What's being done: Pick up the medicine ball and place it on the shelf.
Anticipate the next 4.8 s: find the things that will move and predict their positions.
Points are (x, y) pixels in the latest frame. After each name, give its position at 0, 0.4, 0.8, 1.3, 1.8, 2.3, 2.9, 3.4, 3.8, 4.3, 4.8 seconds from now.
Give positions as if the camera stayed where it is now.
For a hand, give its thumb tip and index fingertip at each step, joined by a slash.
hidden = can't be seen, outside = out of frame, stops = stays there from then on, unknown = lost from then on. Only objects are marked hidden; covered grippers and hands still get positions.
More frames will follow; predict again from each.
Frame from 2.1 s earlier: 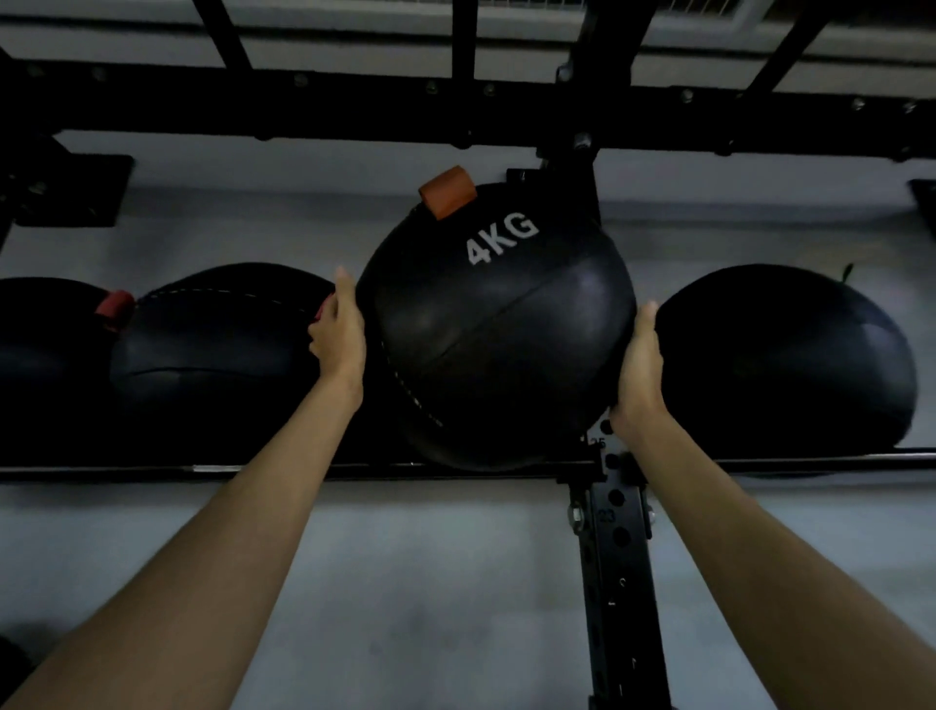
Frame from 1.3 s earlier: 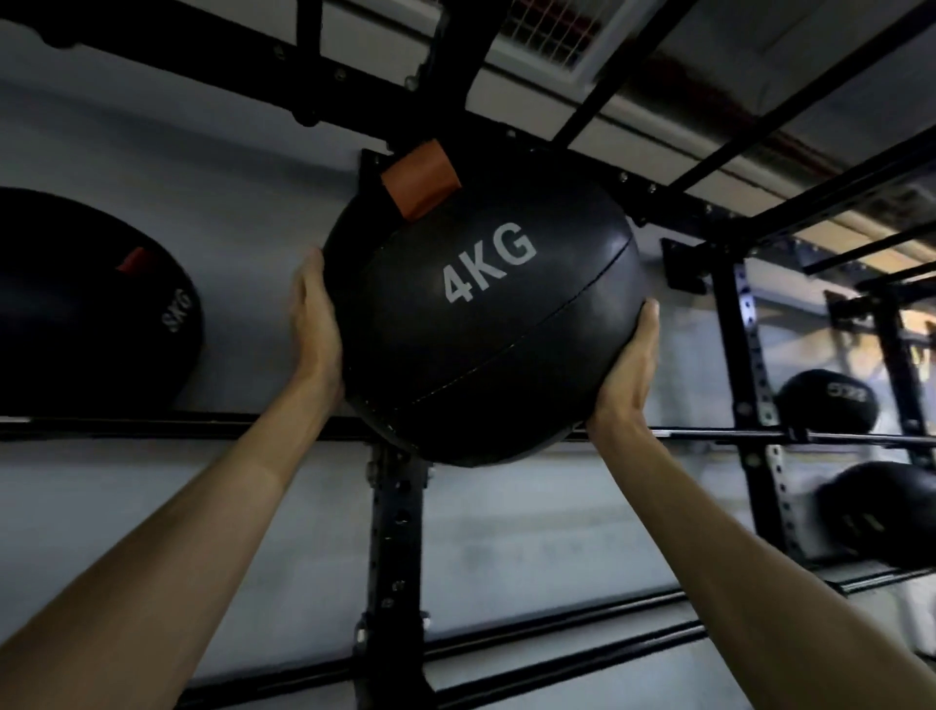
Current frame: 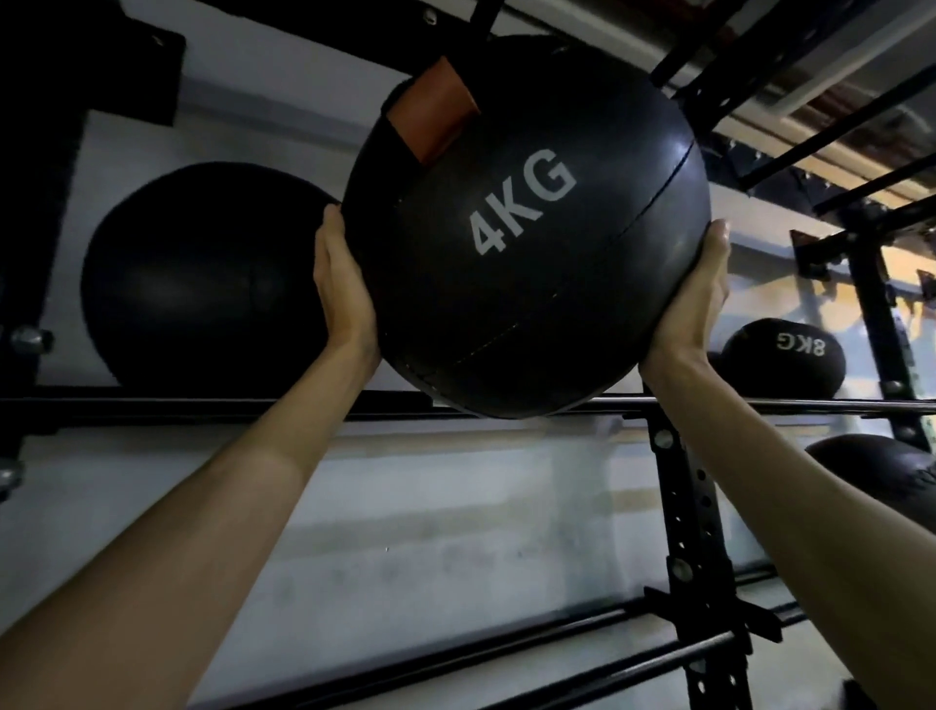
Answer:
black 4KG wall ball with orange tab: (524, 230) (575, 266) (543, 279) (545, 308) (558, 313) (537, 409) hidden hidden hidden hidden hidden
left hand: (344, 208)/(374, 211) (434, 223)/(431, 226) (425, 218)/(419, 209) (522, 260)/(498, 232) (521, 316)/(508, 277) outside unknown
right hand: (717, 229)/(679, 228) (699, 276)/(663, 267) (639, 267)/(618, 268) (590, 296)/(590, 280) (580, 327)/(585, 302) outside unknown

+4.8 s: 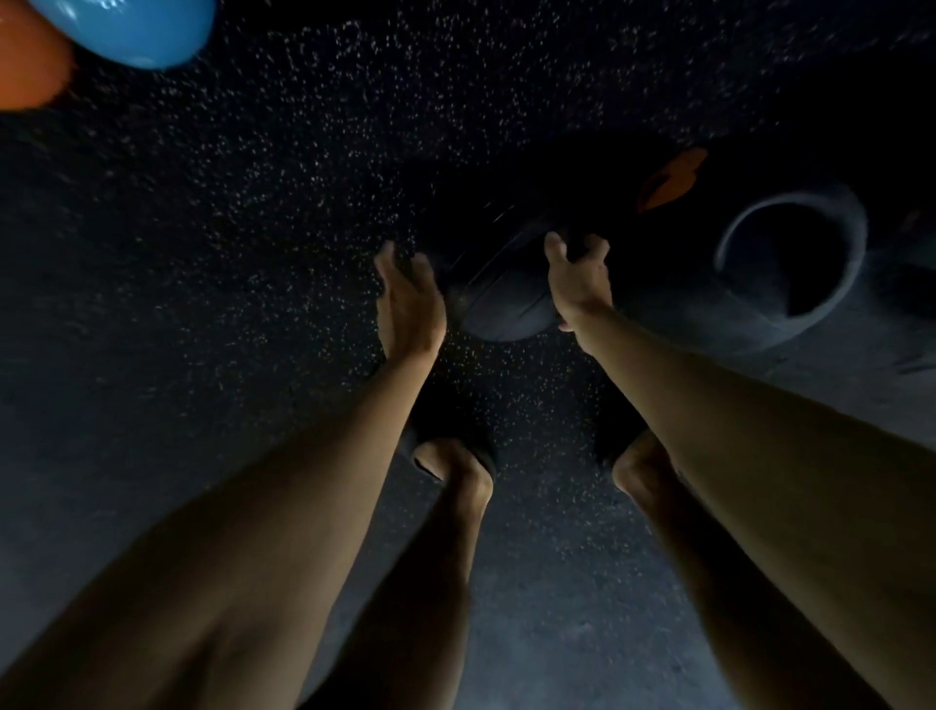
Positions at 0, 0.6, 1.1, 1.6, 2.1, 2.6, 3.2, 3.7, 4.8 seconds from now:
small black 3kg slam ball: (494, 266) (495, 330) (495, 368) (512, 361) (486, 372) hidden hidden hidden hidden
left hand: (419, 252)/(402, 245) (516, 330)/(428, 274) (416, 329)/(417, 332) (456, 303)/(461, 345) (409, 306)/(424, 355) unknown
right hand: (549, 233)/(582, 237) (571, 291)/(576, 307) (552, 359)/(560, 346) (574, 341)/(553, 346) (587, 330)/(575, 332) unknown

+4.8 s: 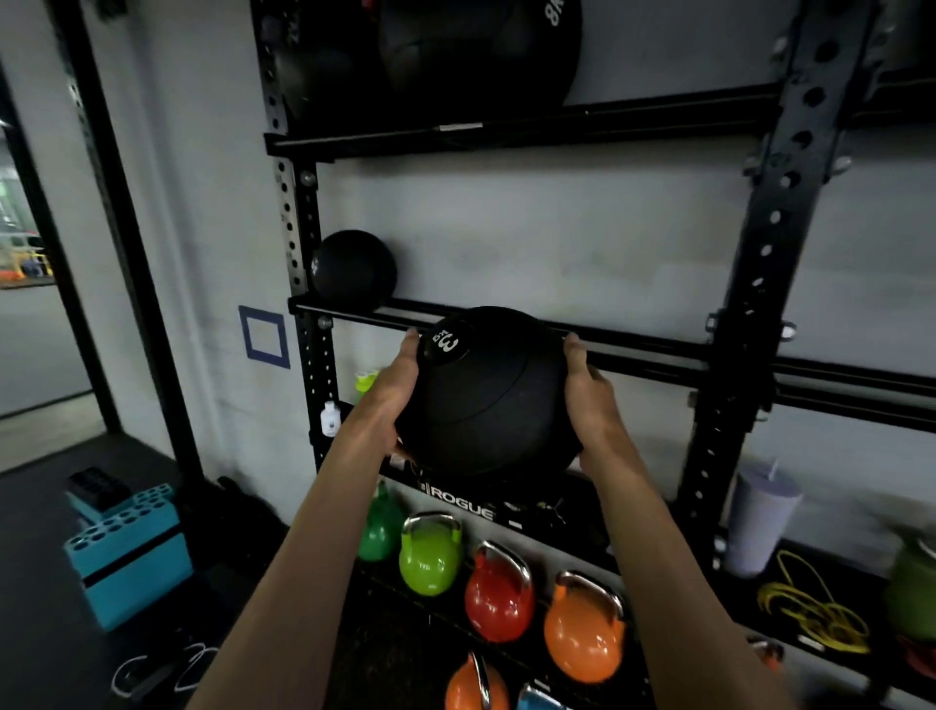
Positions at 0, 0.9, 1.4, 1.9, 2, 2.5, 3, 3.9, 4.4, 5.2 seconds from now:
small black 3kg slam ball: (488, 400) (504, 266) (527, 135) outside outside (670, 10) (668, 53) (635, 85) hidden hidden
left hand: (417, 328)/(448, 372) (442, 204)/(467, 231) (450, 76)/(478, 109) outside outside outside (597, 24)/(607, 45) (666, 375)/(664, 377) outside outside
right hand: (568, 327)/(545, 361) (562, 204)/(555, 224) (583, 47)/(580, 85) outside outside outside outside/(764, 8) (688, 400)/(691, 405) outside outside

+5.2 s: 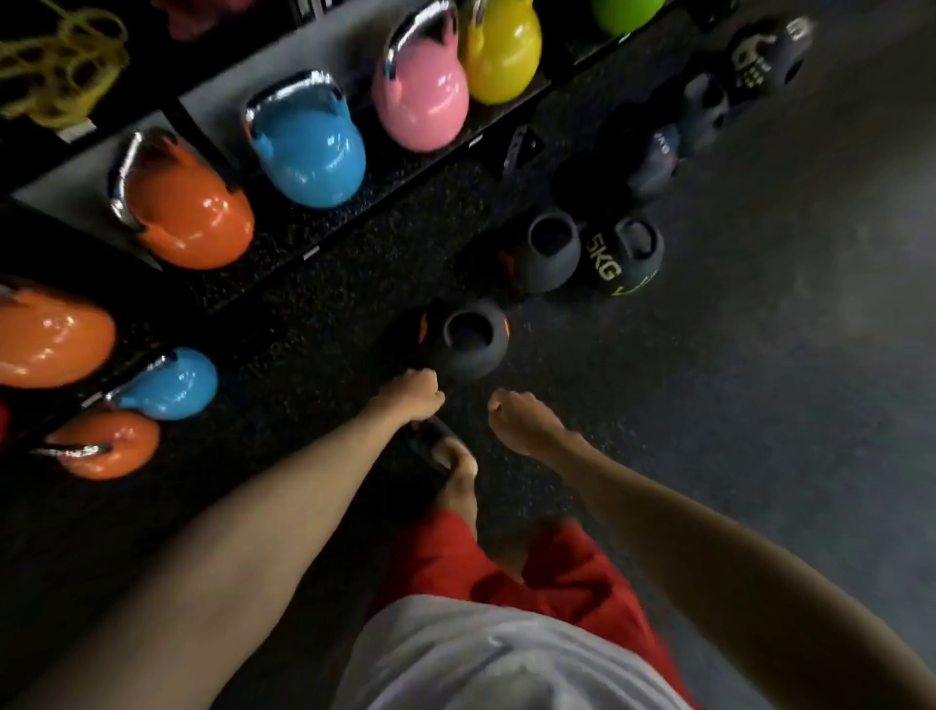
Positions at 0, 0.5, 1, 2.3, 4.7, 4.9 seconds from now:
10KG handled medicine ball with orange handprint: (464, 338) (464, 338) (466, 336) (518, 376) hidden hidden
left hand: (441, 391)/(431, 393) (439, 365)/(439, 370) (428, 359)/(426, 362) (488, 342)/(487, 360) unknown
right hand: (497, 409)/(496, 412) (477, 354)/(474, 344) (472, 314)/(467, 296) (561, 363)/(552, 369) unknown

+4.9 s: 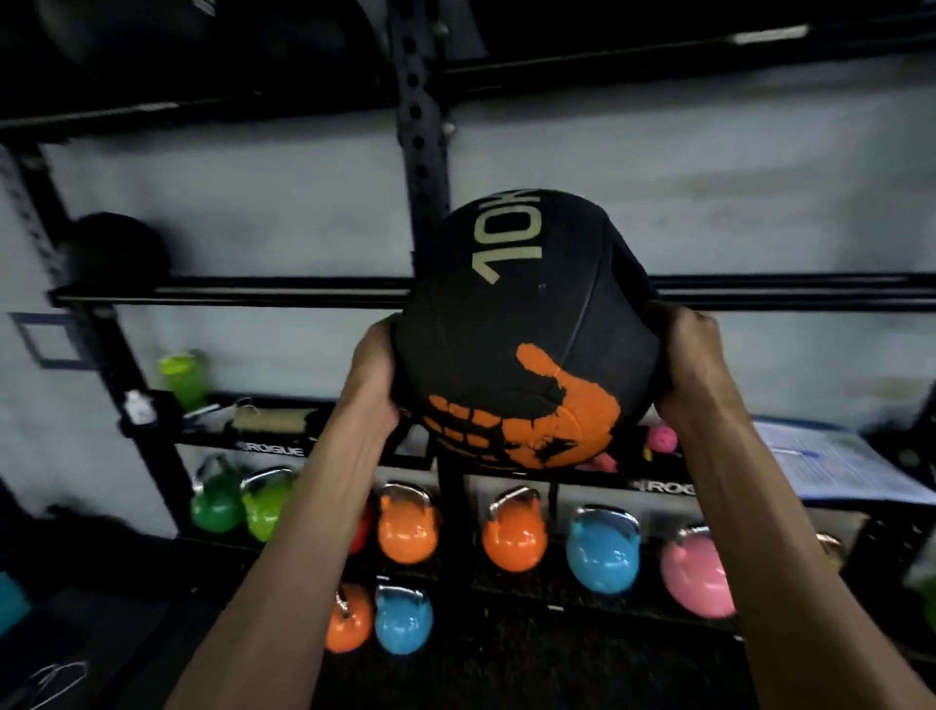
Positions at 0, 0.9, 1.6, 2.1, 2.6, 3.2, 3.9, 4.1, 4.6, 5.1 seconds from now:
10KG handled medicine ball with orange handprint: (526, 328) (127, 245) (169, 231) (177, 231) (189, 235) (153, 233) (115, 235) (121, 239) hidden hidden
left hand: (394, 322)/(425, 319) (21, 251)/(50, 248) (101, 233)/(121, 235) (140, 236)/(156, 237) (153, 232)/(168, 238) (124, 218)/(124, 203) (136, 243)/(132, 224) (180, 301)/(186, 284) (351, 554)/(357, 556) outside
right hand: (622, 316)/(616, 315) (212, 229)/(217, 228) (227, 228)/(221, 226) (237, 227)/(226, 225) (251, 230)/(238, 230) (198, 197)/(201, 208) (174, 243)/(189, 230) (207, 293)/(217, 285) (360, 579)/(355, 588) outside

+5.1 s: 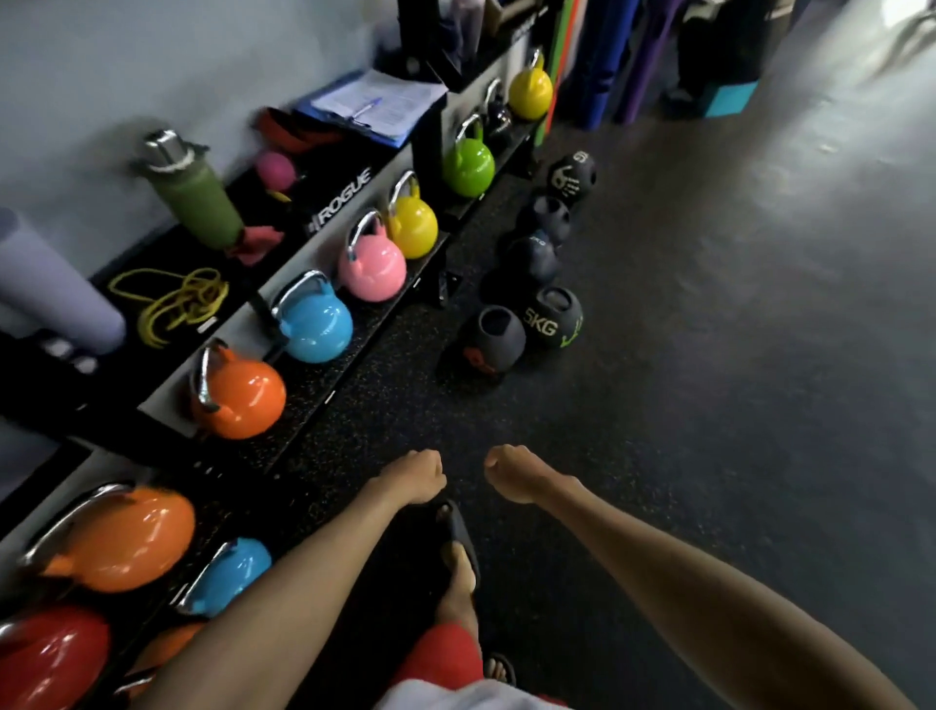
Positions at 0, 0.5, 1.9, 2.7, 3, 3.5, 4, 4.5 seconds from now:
handled medicine ball with red handprint: (491, 340) (491, 340) (492, 326) (487, 373) (493, 375) (512, 405) (520, 409) (520, 418)
left hand: (442, 476)/(438, 474) (473, 351)/(469, 357) (489, 311)/(475, 305) (486, 399)/(481, 403) (457, 363)/(459, 375) (485, 381)/(482, 391) (488, 392)/(486, 419) (479, 423)/(491, 432)
right hand: (493, 466)/(489, 472) (519, 347)/(517, 360) (515, 308)/(516, 311) (493, 339)/(508, 340) (503, 348)/(517, 352) (530, 374)/(538, 386) (501, 367)/(514, 360) (513, 382)/(525, 371)

